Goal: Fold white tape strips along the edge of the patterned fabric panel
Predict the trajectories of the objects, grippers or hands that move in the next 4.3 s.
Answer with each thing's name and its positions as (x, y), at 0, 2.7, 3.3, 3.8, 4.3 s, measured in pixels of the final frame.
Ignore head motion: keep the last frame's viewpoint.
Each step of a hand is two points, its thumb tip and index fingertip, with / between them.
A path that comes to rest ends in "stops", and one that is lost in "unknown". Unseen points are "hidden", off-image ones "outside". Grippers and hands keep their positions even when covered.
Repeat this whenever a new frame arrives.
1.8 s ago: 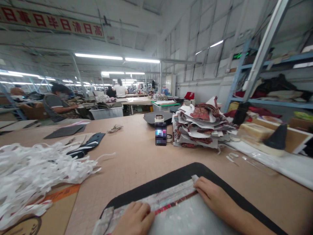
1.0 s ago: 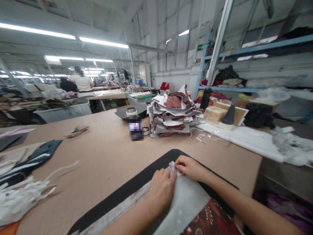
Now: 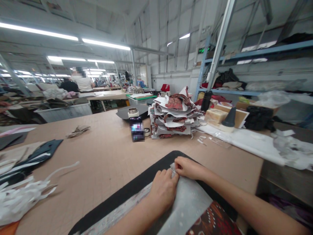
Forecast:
patterned fabric panel with grey backing: (186, 210) (148, 202) outside outside outside
left hand: (174, 181)/(177, 177) outside outside outside outside
right hand: (179, 169)/(178, 170) outside outside outside outside

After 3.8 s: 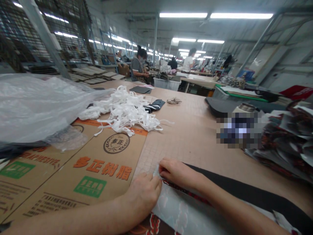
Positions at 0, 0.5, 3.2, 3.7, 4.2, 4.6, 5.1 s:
patterned fabric panel with grey backing: (196, 215) (197, 215) (231, 209) (219, 203) (188, 183) (169, 170) (169, 170)
right hand: (164, 173)/(163, 176) (167, 168)/(163, 170) outside/(281, 233) (194, 189)/(177, 179) (250, 143)/(237, 133) (191, 129)/(186, 127) (162, 126)/(160, 126)

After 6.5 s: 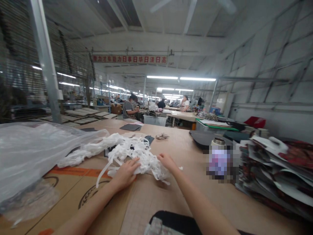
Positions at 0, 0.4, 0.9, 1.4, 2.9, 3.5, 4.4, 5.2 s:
white tape strip: hidden (174, 165) (198, 187) (204, 187) (218, 194) (210, 211) outside (204, 190)
tangled pile of white tape strips: (128, 155) (105, 146) (105, 150) (110, 149) stops
left hand: (131, 174)/(140, 165) (99, 164)/(107, 158) (133, 167)/(137, 157) (210, 188)/(207, 192) (219, 189)/(221, 192) (167, 184)/(167, 188) outside (172, 154)/(176, 153)
right hand: (156, 158)/(158, 159) (186, 164)/(186, 167) (203, 185)/(200, 186) (206, 192)/(204, 195) (221, 200)/(213, 193) outside outside (260, 234)/outside

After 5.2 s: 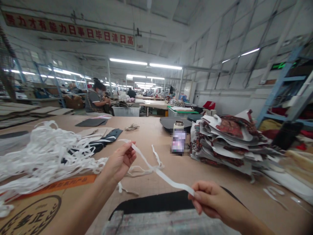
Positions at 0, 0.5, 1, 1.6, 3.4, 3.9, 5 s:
patterned fabric panel with grey backing: (169, 223) (169, 223) (169, 223) (169, 223) (169, 223) (169, 223) outside
white tape strip: (157, 170) (211, 147) (188, 189) (173, 189) outside outside (186, 234)
left hand: (130, 144)/(133, 142) (147, 153)/(146, 148) (188, 200)/(187, 202) (162, 168)/(166, 170) outside outside unknown
right hand: (193, 191)/(192, 198) (228, 165)/(226, 160) (189, 181)/(188, 180) (184, 212)/(184, 223) (212, 230)/outside (213, 227)/outside (232, 224)/(234, 230)

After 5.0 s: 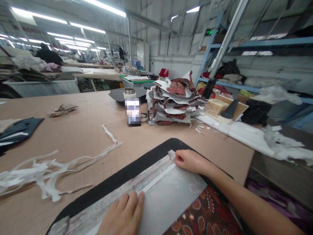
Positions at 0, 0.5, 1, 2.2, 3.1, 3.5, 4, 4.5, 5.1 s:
patterned fabric panel with grey backing: (164, 202) (157, 211) (178, 209) (192, 206) outside hidden hidden hidden hidden
white tape strip: (149, 185) (139, 193) (148, 186) (142, 190) hidden hidden hidden hidden hidden
right hand: (179, 160)/(180, 163) (179, 173)/(172, 174) (188, 168)/(187, 171) (181, 166)/(174, 165) (131, 220)/(122, 220) (130, 214)/(120, 220) outside outside outside

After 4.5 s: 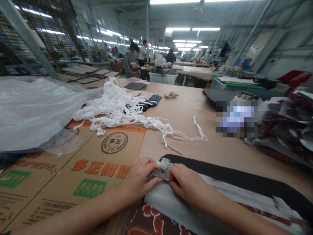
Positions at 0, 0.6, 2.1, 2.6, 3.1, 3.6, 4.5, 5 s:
patterned fabric panel with grey backing: (196, 210) (195, 209) (236, 233) outside outside outside outside outside
left hand: (157, 176)/(159, 173) (156, 174)/(157, 165) unknown
right hand: (174, 180)/(172, 182) (167, 174)/(163, 177) outside/(272, 225) outside/(295, 225) (300, 223)/(291, 219) (295, 216)/(292, 216) (296, 213)/(294, 208) outside/(288, 218)

